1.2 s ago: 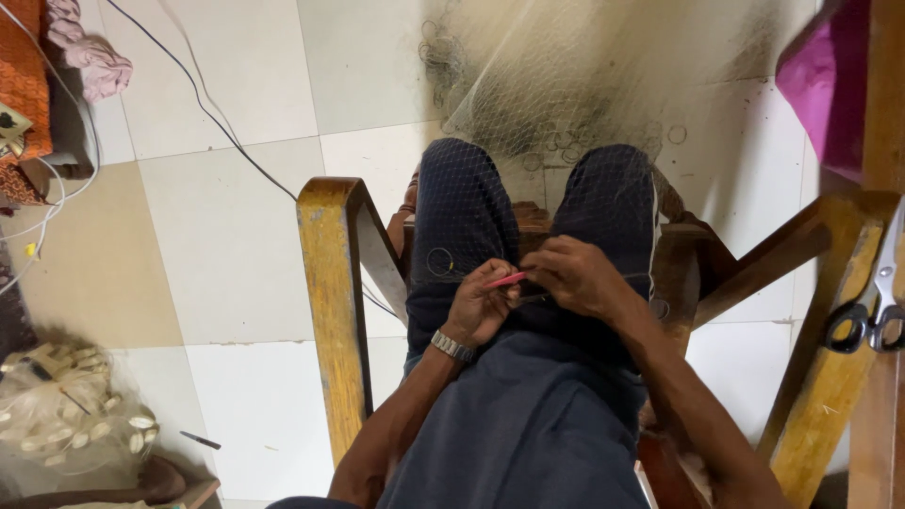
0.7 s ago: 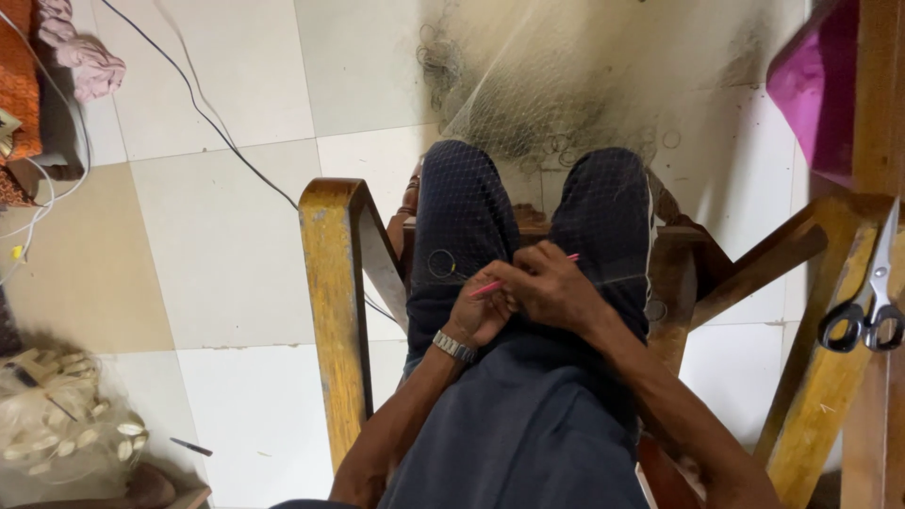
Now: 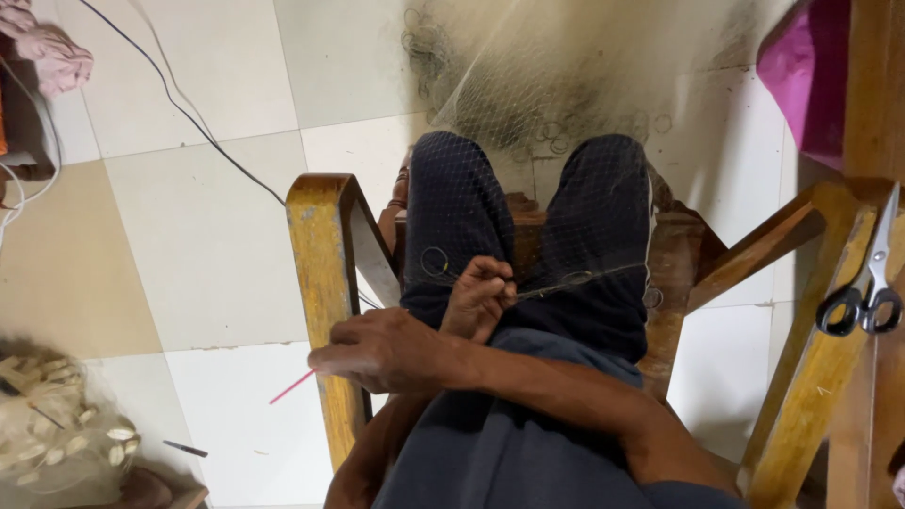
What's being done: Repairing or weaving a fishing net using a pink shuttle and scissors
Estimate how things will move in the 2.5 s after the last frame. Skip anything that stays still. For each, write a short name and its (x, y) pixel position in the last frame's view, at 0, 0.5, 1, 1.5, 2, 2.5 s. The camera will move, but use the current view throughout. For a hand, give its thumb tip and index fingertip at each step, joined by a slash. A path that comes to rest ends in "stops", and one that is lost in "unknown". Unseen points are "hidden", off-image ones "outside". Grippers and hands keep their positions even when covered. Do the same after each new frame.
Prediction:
pink netting shuttle: (304, 379) (283, 368) (277, 357) (276, 360) (268, 355) (286, 383)
right hand: (328, 364)/(315, 368) (305, 355)/(288, 357) (296, 347)/(278, 349) (297, 350)/(278, 349) (286, 348)/(271, 345) (319, 344)/(307, 359)

